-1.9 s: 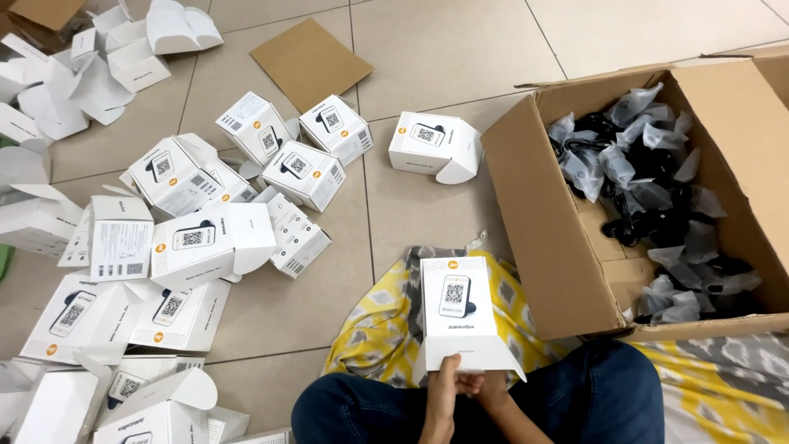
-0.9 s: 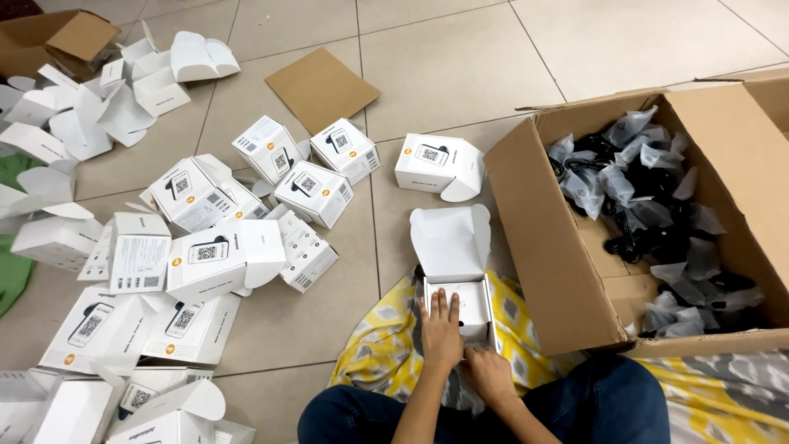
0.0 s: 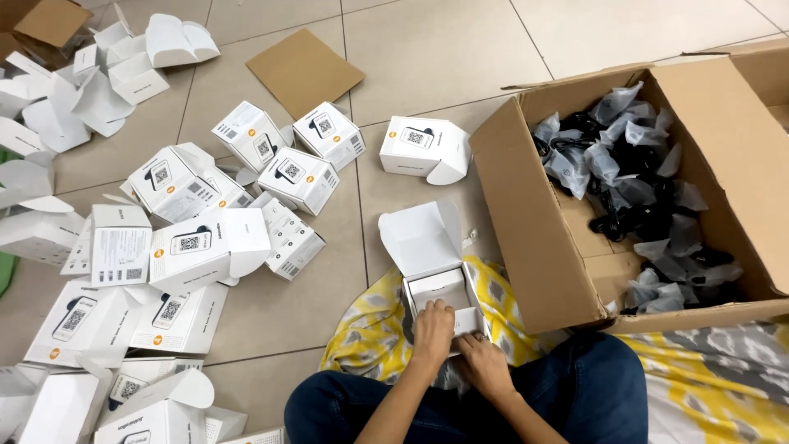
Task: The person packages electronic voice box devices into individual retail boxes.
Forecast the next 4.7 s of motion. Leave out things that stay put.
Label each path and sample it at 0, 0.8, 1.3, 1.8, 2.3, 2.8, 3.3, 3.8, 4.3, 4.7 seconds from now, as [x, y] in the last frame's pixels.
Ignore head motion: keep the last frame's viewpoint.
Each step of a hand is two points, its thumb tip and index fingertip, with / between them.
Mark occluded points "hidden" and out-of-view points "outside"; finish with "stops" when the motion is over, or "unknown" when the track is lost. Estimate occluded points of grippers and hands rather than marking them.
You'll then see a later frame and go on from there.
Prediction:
coiled black cable: hidden hidden hidden hidden hidden [620, 210] [608, 214] [606, 218] [596, 218] [605, 213]
power adapter in translucent bag: [568, 170] [568, 170] [568, 170] [568, 170] [568, 170] [568, 170] [568, 170] [569, 173] [582, 167] [610, 157]
left hand: [445, 321]/[448, 317] [446, 329]/[446, 322] [444, 323]/[446, 315] [445, 324]/[450, 312] [502, 293]/[510, 272] [613, 264]/[587, 265] [584, 238]/[579, 226] [569, 213]/[569, 196] [592, 190]/[588, 177] [615, 181]/[611, 165]
right hand: [458, 358]/[460, 347] [458, 356]/[458, 336] [460, 357]/[460, 342] [462, 357]/[463, 344] [492, 335]/[491, 326] [626, 213]/[632, 207] [588, 234]/[592, 220] [589, 230]/[595, 222] [585, 220]/[595, 211] [588, 219]/[610, 200]

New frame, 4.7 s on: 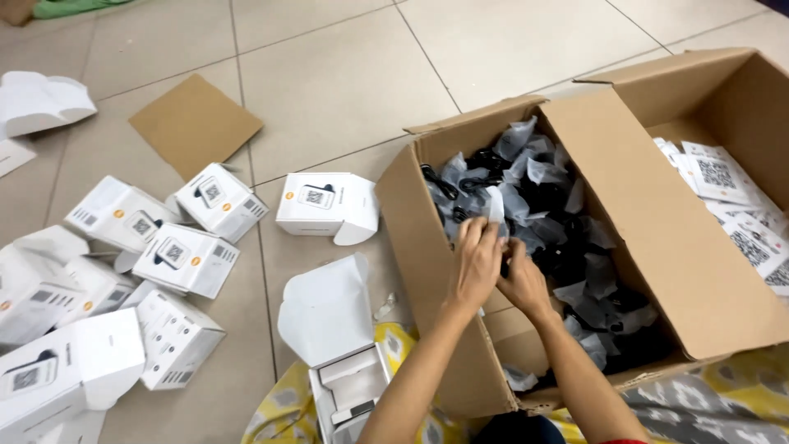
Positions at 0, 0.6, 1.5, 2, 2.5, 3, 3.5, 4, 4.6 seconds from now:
coiled black cable: [505, 259] [387, 374] [348, 417] [337, 420] [338, 381] [334, 382] [326, 376] [340, 395] hidden
power adapter in translucent bag: [491, 212] [320, 411] outside [312, 430] [295, 426] [290, 418] [299, 417] [290, 419] [331, 427]
left hand: [498, 239]/[492, 221] [306, 398]/[309, 385] outside/[303, 406] outside/[299, 416] [314, 431]/[280, 417] [311, 424]/[274, 410] [319, 423]/[280, 406] [313, 424]/[269, 410] [336, 433]/[310, 425]
right hand: [490, 268]/[509, 244] [382, 379]/[380, 371] [338, 436]/[355, 428] [327, 437]/[338, 420] [344, 398]/[347, 368] [348, 394]/[346, 375] [347, 387]/[337, 370] [350, 398]/[355, 371] [362, 414]/[354, 384]

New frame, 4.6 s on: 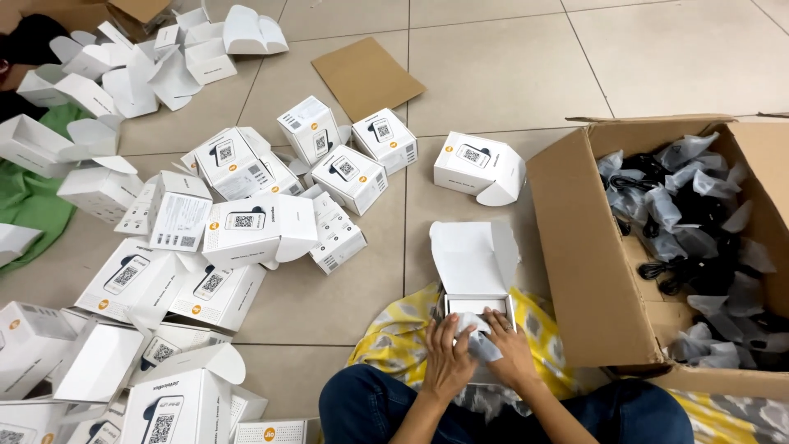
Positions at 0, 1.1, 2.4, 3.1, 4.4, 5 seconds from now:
power adapter in translucent bag: [477, 338] [443, 315] [474, 327] stops
left hand: [469, 350]/[468, 327] [430, 312]/[454, 306] [472, 339]/[473, 313] [469, 334]/[466, 302] [462, 336]/[467, 300] [461, 339]/[463, 306]

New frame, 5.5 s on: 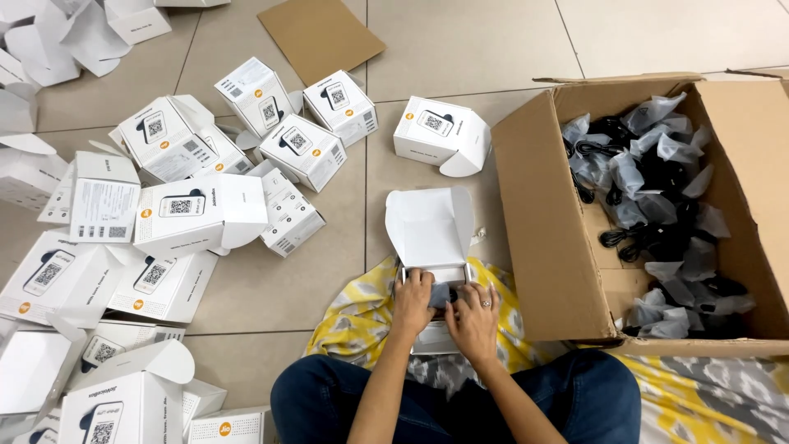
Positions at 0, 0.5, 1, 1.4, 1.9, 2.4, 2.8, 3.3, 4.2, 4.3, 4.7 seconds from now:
left hand: [433, 309]/[430, 281] [436, 306]/[434, 278] [436, 307]/[431, 277] [443, 307]/[435, 276] [439, 300]/[436, 276] [437, 302]/[437, 279] [440, 323]/[438, 303] [439, 310]/[438, 303] [442, 280]/[437, 275] [441, 279]/[436, 266] [431, 306]/[430, 283]
right hand: [447, 304]/[455, 307] [442, 303]/[454, 311] [444, 303]/[454, 310] [445, 303]/[454, 310] [447, 302]/[455, 309] [448, 305]/[451, 298] [444, 302]/[454, 283] [451, 304]/[459, 278] [447, 314]/[449, 285] stops

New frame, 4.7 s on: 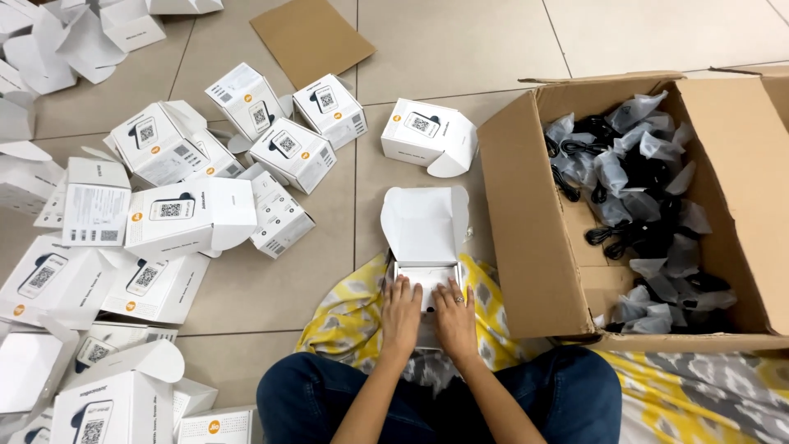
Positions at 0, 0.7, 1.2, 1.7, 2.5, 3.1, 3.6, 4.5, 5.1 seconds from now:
white JioVoiceBox retail box: [427, 296] [432, 292] [434, 294] [439, 293] [455, 300] [457, 301] [454, 302] stops
left hand: [417, 305]/[416, 282] [405, 307]/[404, 281] [420, 263]/[401, 244] [422, 264]/[406, 242] [437, 326]/[425, 305] [427, 318]/[422, 305] [441, 320]/[415, 288] [440, 324]/[400, 290] [446, 329]/[409, 309]
right hand: [438, 313]/[436, 288] [443, 312]/[435, 275] [443, 310]/[436, 274] [445, 311]/[438, 274] [477, 315]/[489, 302] [476, 327]/[475, 316] [470, 318]/[473, 305] [461, 317]/[483, 294] [473, 324]/[475, 328]

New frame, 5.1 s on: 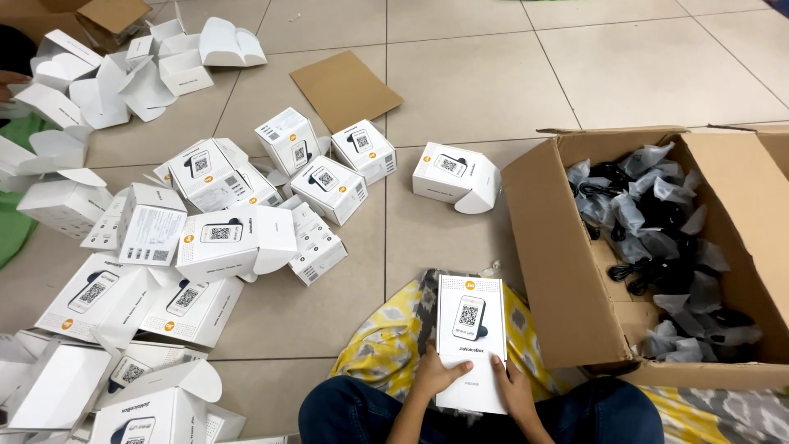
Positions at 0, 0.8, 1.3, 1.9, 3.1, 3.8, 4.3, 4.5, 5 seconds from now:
white JioVoiceBox retail box: [471, 335] [470, 337] [470, 336] [471, 324] [479, 327] [477, 327] [477, 323] [497, 322] outside
left hand: [472, 361]/[432, 341] [472, 379]/[451, 352] [474, 383]/[454, 358] [462, 378]/[432, 327] [471, 379]/[439, 337] [457, 343]/[447, 353] [451, 345]/[451, 353] [468, 351]/[462, 341] outside
right hand: [497, 358]/[497, 363] [492, 363]/[502, 357] [498, 365]/[507, 360] [473, 373]/[497, 348] [482, 375]/[504, 358] [504, 360]/[498, 362] [506, 367]/[505, 357] [534, 384]/[542, 358] outside

